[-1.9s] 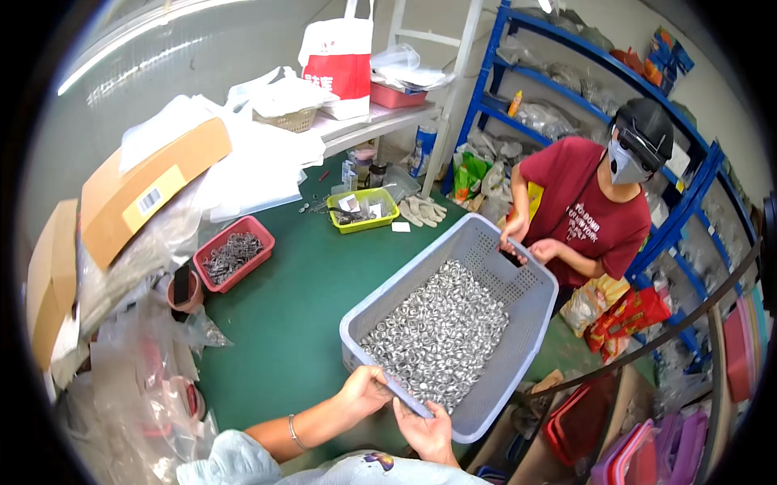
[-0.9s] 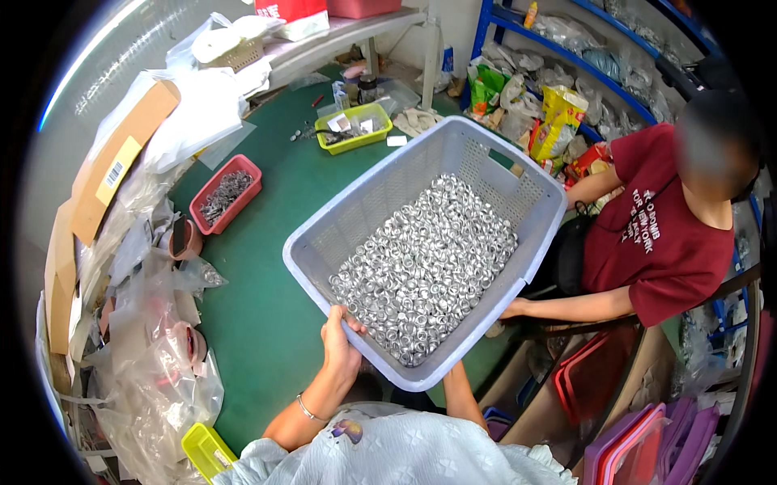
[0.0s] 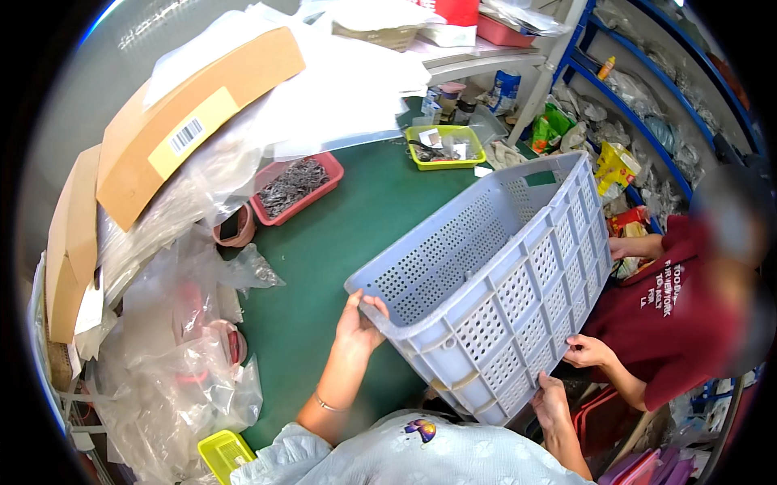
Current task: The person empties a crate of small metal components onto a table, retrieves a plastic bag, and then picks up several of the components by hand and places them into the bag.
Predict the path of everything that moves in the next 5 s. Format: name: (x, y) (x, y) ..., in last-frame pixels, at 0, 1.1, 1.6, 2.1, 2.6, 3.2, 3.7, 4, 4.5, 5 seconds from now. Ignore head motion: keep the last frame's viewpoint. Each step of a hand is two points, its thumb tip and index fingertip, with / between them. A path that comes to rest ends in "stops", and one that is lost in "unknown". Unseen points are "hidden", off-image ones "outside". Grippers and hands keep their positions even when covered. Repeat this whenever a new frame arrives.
lavender perforated plastic crate: (488, 291) (444, 250) (433, 260) (432, 264) (432, 258) (447, 232) (439, 228) (437, 223) (451, 257) (437, 211)
pile of small silver metal rings: (474, 278) (319, 251) (319, 251) (319, 251) (319, 251) hidden hidden hidden hidden hidden
left hand: (361, 286)/(364, 293) (332, 299)/(336, 291) (448, 357)/(405, 333) (451, 347)/(411, 326) (450, 348)/(406, 327) (396, 367)/(371, 357) (383, 374)/(381, 376) (384, 374)/(384, 371) (414, 395)/(391, 400) (380, 361)/(385, 378)
right hand: (544, 369)/(529, 372) (507, 316)/(503, 313) (529, 294)/(532, 264) (523, 283)/(529, 260) (525, 286)/(533, 265) (569, 214)/(567, 203) (560, 215)/(545, 209) (559, 214)/(544, 208) (562, 223)/(553, 219) (545, 156)/(539, 162)

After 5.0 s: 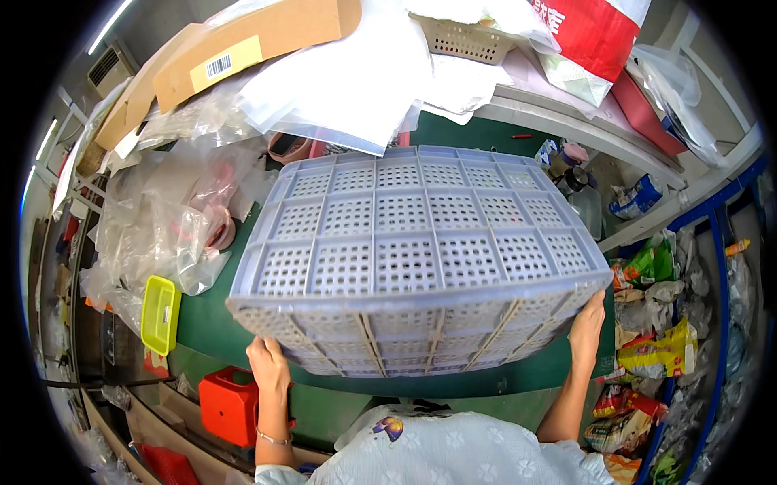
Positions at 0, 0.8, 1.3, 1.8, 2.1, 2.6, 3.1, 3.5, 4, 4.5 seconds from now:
lavender perforated plastic crate: (419, 261) (419, 243) (420, 245) (427, 283) (424, 300) (420, 295) (412, 297) (416, 274) (417, 241) (417, 282)
left hand: (268, 335)/(268, 350) (259, 229)/(256, 255) (260, 223)/(255, 241) (266, 335)/(259, 325) (292, 374)/(291, 357) (298, 380)/(296, 375) (266, 357)/(262, 374) (260, 275)/(255, 290) (269, 218)/(261, 232) (253, 275)/(253, 300)
right hand: (597, 294)/(590, 293) (577, 181)/(572, 206) (578, 182)/(573, 199) (586, 305)/(576, 300) (568, 366)/(561, 347) (535, 371)/(539, 359) (557, 366)/(556, 376) (577, 287)/(577, 305) (558, 223)/(561, 238) (569, 269)/(568, 288)

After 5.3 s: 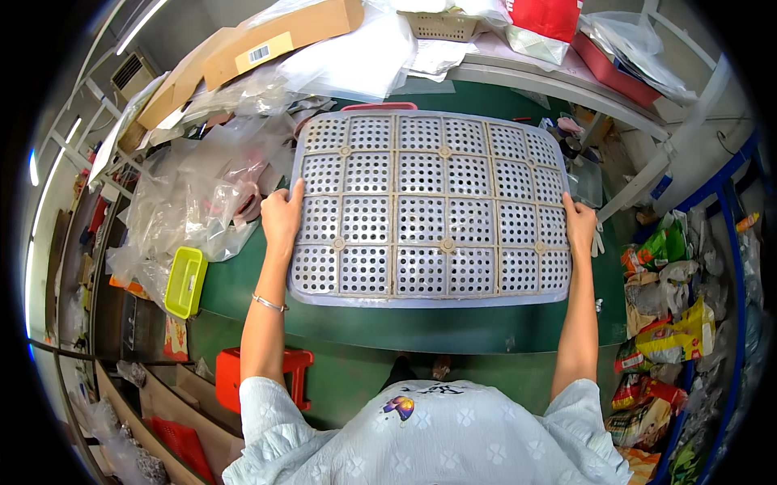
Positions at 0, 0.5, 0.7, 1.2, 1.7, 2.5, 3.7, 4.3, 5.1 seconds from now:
lavender perforated plastic crate: (430, 209) (432, 213) (432, 215) (433, 223) (503, 273) (595, 419) (532, 429) (538, 418) (526, 425)
small clear plastic bag: hidden hidden hidden hidden (373, 188) (373, 188) (373, 188) (373, 188) (342, 150)
left hand: (304, 181)/(291, 205) (297, 182)/(286, 204) (294, 181)/(282, 205) (285, 196)/(275, 222) (394, 261)/(370, 257) (581, 481)/(585, 470) (494, 466)/(501, 462) (439, 238)/(432, 221) (305, 147)/(311, 145)
right hand: (568, 195)/(577, 219) (580, 194)/(589, 222) (589, 192)/(599, 221) (611, 202)/(615, 231) (669, 370)/(671, 363) outside (576, 430)/(582, 434) (555, 446)/(556, 459) (546, 458)/(546, 463)

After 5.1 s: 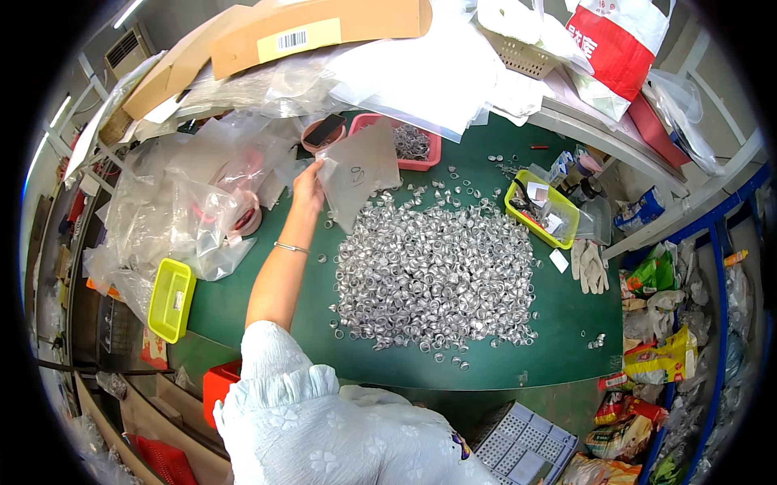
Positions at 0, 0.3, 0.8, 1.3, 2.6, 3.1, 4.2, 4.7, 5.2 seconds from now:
lavender perforated plastic crate: (524, 446) (516, 440) (517, 437) (512, 430) (504, 417) (498, 419) (485, 441) (496, 455) (484, 453)
small clear plastic bag: (361, 170) (338, 203) (292, 288) (309, 269) (298, 301) (310, 308) (527, 372) (521, 439) hidden
left hand: (320, 163)/(326, 160) (283, 201)/(294, 197) (267, 256)/(265, 261) (310, 293)/(270, 296) (297, 325)/(298, 311) (332, 341)/(324, 325) (489, 383)/(505, 369) (512, 448)/(518, 446) (410, 407)/(422, 407)
right hand: (544, 475)/(544, 480) (538, 465)/(539, 468) (536, 458)/(539, 460) (531, 457)/(536, 456) (523, 448)/(532, 447) (523, 450)/(525, 459) (505, 455)/(510, 465) (493, 470)/(503, 472) (497, 471)/(508, 473)

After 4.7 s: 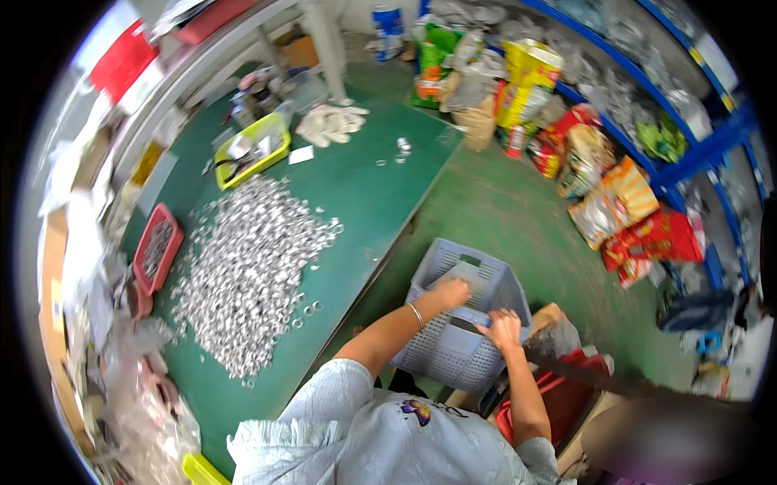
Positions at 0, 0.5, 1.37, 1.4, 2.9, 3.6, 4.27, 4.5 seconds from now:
lavender perforated plastic crate: (464, 315) (467, 319) (534, 242) (538, 242) (673, 291) (699, 329) (712, 357) (710, 366)
left hand: (463, 298)/(468, 289) (343, 369)/(349, 360) (373, 316)/(374, 318) (373, 309)/(374, 312) (621, 205)/(622, 206) (648, 260)/(648, 261) (682, 305)/(681, 306) (687, 314)/(686, 314)
right hand: (479, 327)/(491, 319) (497, 317)/(509, 307) (571, 248)/(583, 252) (574, 248)/(586, 253) (682, 311)/(680, 321) (704, 343)/(701, 352) (714, 369)/(710, 376) (712, 376)/(709, 381)

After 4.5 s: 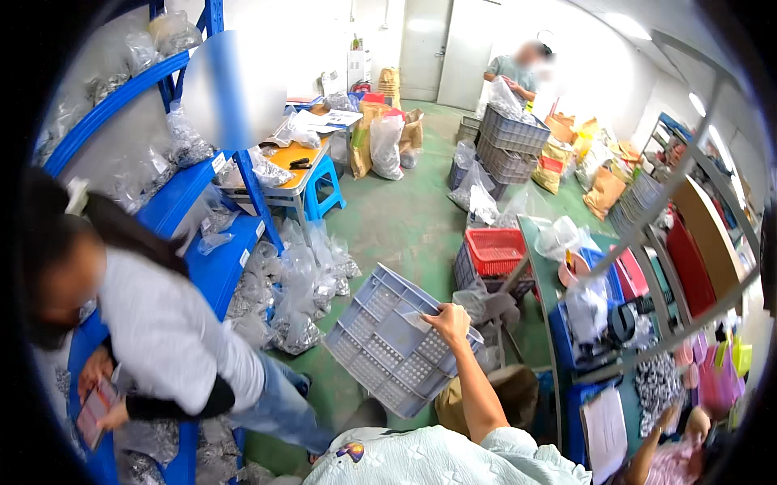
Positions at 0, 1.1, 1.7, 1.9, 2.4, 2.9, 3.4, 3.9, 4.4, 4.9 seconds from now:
lavender perforated plastic crate: (398, 341) (431, 163) (436, 112) (433, 96) (437, 84) (438, 70) (438, 60) (433, 64) (426, 66) (419, 66)
left hand: (304, 446)/(307, 448) (341, 256)/(342, 257) (382, 133)/(381, 135) (416, 104)/(410, 107) (426, 95)/(428, 102) (433, 93)/(438, 95) (434, 83)/(438, 87) (432, 79)/(434, 82) (418, 63)/(419, 65) (414, 48)/(417, 44)
right hand: (422, 316)/(438, 314) (449, 153)/(458, 155) (452, 106)/(458, 107) (449, 92)/(455, 93) (439, 76)/(443, 76) (444, 68)/(445, 66) (442, 64)/(443, 62) (435, 64)/(436, 63) (428, 65)/(429, 65) (421, 66)/(423, 67)

